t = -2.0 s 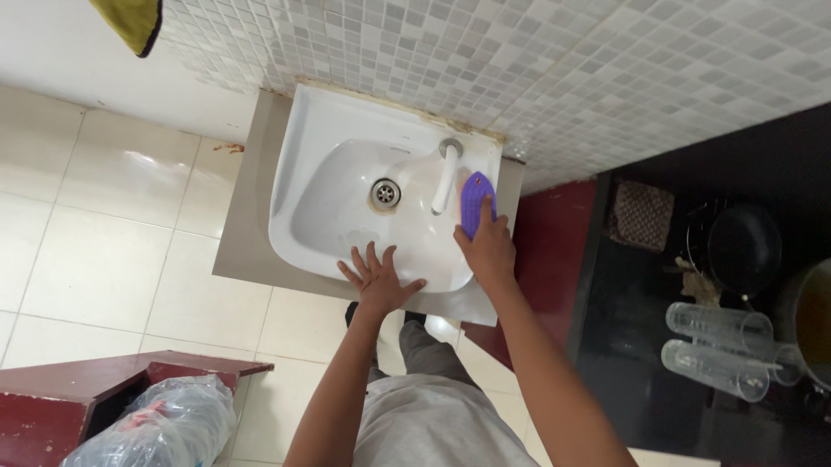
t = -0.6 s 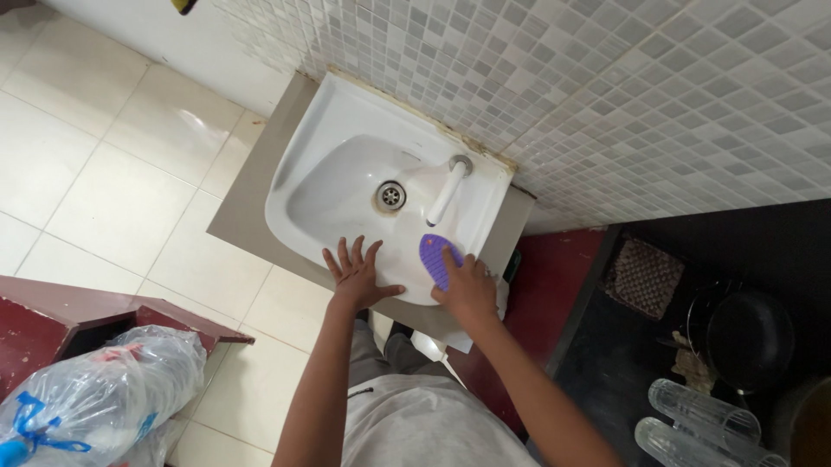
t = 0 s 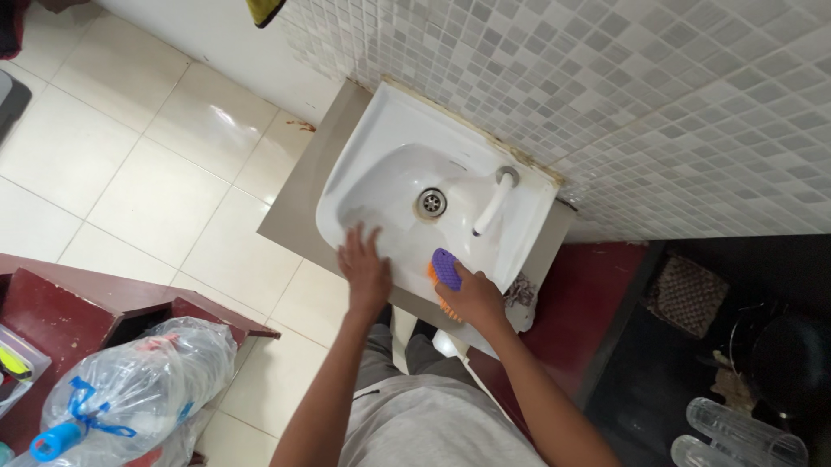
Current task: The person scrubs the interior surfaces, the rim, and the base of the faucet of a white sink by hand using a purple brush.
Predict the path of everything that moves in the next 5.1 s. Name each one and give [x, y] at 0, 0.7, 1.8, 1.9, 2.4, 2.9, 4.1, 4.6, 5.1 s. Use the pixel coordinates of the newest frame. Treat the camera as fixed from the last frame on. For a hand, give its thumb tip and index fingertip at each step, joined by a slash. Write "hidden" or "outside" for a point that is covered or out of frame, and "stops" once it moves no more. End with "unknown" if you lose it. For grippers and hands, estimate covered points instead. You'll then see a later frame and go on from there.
purple scrub brush with orange bristles: [445, 279] [396, 251] [413, 190] [408, 188] [383, 203] [382, 181] [464, 279] [370, 229] [407, 165]
left hand: [387, 262]/[371, 227] [357, 253]/[322, 212] [348, 250]/[321, 206] stops
right hand: [436, 288]/[457, 261] [384, 257]/[400, 240] [407, 191]/[407, 195] [398, 188]/[401, 190] [372, 199]/[380, 211] [374, 175]/[372, 185] [453, 281]/[475, 286] [363, 217]/[380, 246] [419, 148]/[399, 165]

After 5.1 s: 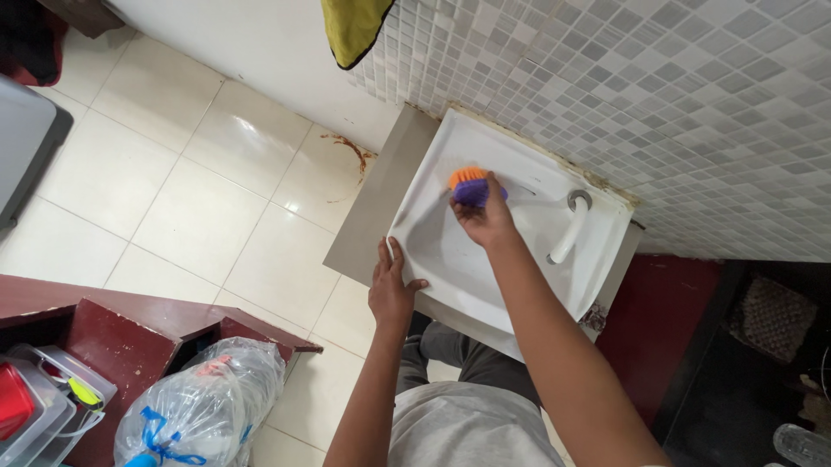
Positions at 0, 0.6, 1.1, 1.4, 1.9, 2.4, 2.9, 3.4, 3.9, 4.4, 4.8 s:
purple scrub brush with orange bristles: [474, 188] [442, 248] [513, 285] [456, 257] [447, 211] [444, 217] [460, 260] [483, 278] [435, 225] [453, 208] [450, 258]
right hand: [489, 172]/[464, 188] [434, 240]/[440, 262] [505, 291]/[526, 278] [454, 272]/[471, 249] [447, 197]/[442, 208] [440, 202]/[440, 215] [451, 274]/[472, 248] [471, 273]/[492, 272] [440, 201]/[431, 219] [454, 189]/[449, 206] [439, 264]/[457, 231]

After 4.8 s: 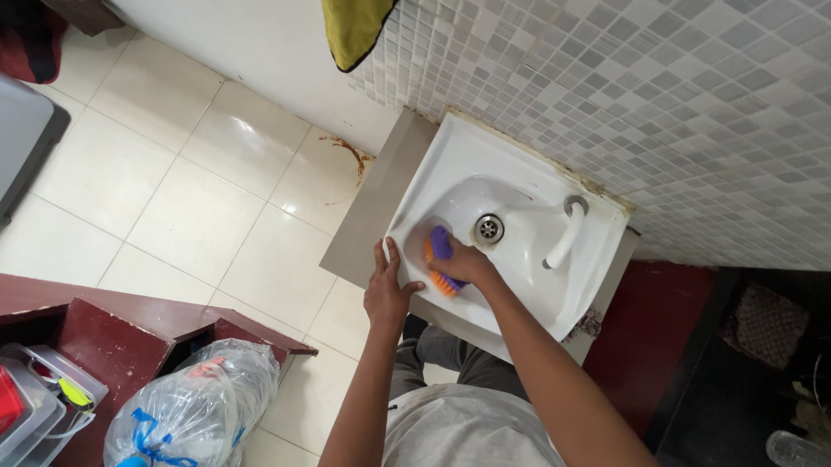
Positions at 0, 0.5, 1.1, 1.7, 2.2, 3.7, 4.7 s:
purple scrub brush with orange bristles: [443, 261] [520, 296] [448, 276] [435, 251] [441, 243] [464, 193] [453, 249]
right hand: [431, 266]/[450, 235] [510, 305]/[520, 271] [450, 288]/[452, 257] [443, 270]/[442, 233] [431, 253]/[457, 241] [445, 211]/[480, 186] [450, 243]/[465, 234]

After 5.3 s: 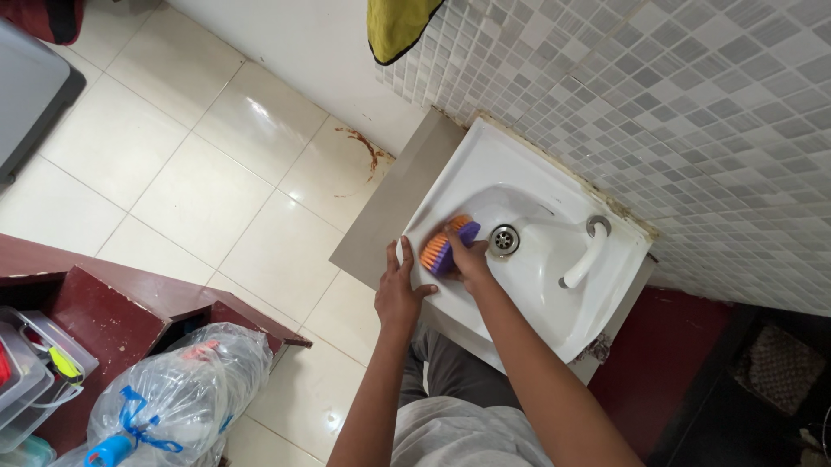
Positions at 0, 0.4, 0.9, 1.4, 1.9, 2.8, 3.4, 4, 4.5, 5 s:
purple scrub brush with orange bristles: [449, 245] [459, 239] [475, 211] [459, 254] [517, 305] [454, 232] [454, 229] [520, 305] [454, 259] [469, 212]
right hand: [446, 228]/[471, 241] [463, 221]/[491, 238] [495, 193]/[479, 213] [446, 247]/[477, 235] [518, 317]/[523, 294] [456, 254]/[470, 212] [442, 253]/[468, 215] [518, 314]/[524, 289] [458, 280]/[469, 242] [470, 231]/[487, 197]

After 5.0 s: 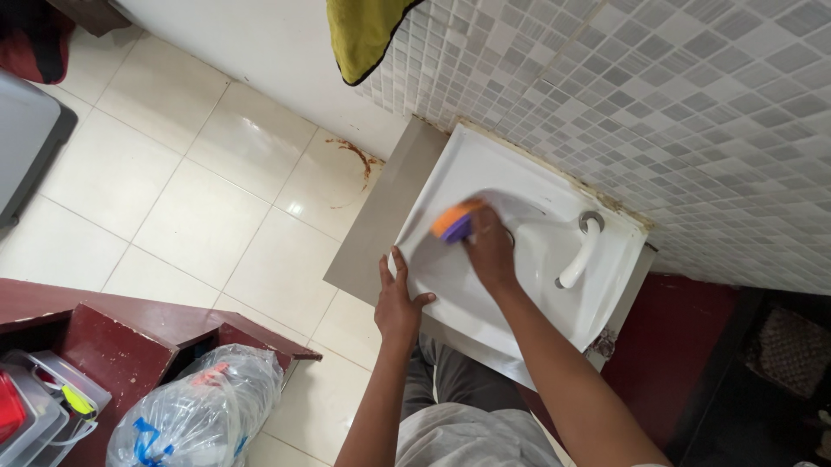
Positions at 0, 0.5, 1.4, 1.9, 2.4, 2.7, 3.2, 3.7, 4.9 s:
purple scrub brush with orange bristles: [458, 221] [433, 254] [475, 298] [442, 265] [490, 202] [436, 252] [491, 301] [478, 292] [434, 248]
left hand: [433, 300]/[393, 246] [435, 299]/[394, 247] [435, 300]/[394, 246] [419, 299]/[397, 245] [410, 298]/[393, 244] [414, 297]/[394, 244] [413, 295]/[393, 242] [427, 305]/[391, 242] [424, 304]/[393, 241]
right hand: [462, 239]/[476, 204] [441, 271]/[447, 231] [485, 304]/[485, 282] [449, 290]/[453, 243] [469, 215]/[512, 197] [431, 273]/[448, 229] [486, 310]/[492, 282] [483, 310]/[490, 266] [435, 272]/[448, 226]

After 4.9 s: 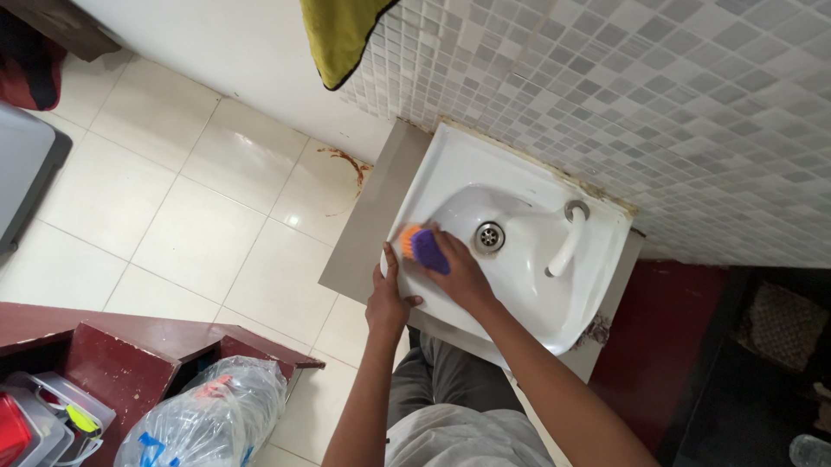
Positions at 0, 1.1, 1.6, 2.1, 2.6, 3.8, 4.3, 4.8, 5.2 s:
purple scrub brush with orange bristles: [425, 248] [439, 285] [524, 321] [404, 291] [416, 236] [531, 193] [440, 209] [432, 154] [403, 232]
left hand: [418, 303]/[384, 243] [418, 302]/[380, 242] [417, 302]/[378, 243] [372, 276]/[382, 244] [441, 286]/[376, 250] [449, 309]/[376, 252] stops
right hand: [427, 271]/[437, 225] [438, 299]/[447, 269] [511, 339]/[532, 310] [410, 318]/[404, 281] [424, 260]/[423, 219] [521, 220]/[537, 182] [446, 233]/[439, 192] [432, 181]/[436, 137] [414, 257]/[401, 219]

